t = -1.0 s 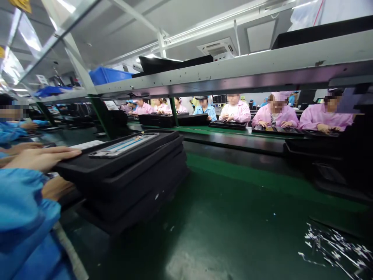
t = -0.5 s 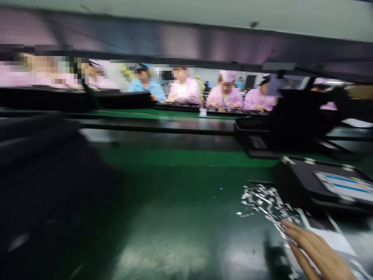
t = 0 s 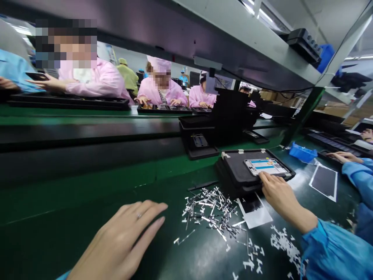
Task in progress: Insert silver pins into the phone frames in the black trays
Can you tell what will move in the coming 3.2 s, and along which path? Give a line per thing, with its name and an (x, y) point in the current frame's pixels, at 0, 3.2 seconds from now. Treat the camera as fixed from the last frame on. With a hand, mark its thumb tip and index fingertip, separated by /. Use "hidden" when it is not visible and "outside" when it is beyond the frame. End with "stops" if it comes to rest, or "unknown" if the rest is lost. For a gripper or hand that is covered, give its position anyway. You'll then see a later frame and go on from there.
left hand: (159, 222)/(170, 204) (189, 240)/(181, 238)
right hand: (267, 182)/(259, 178) (234, 275)/(221, 250)

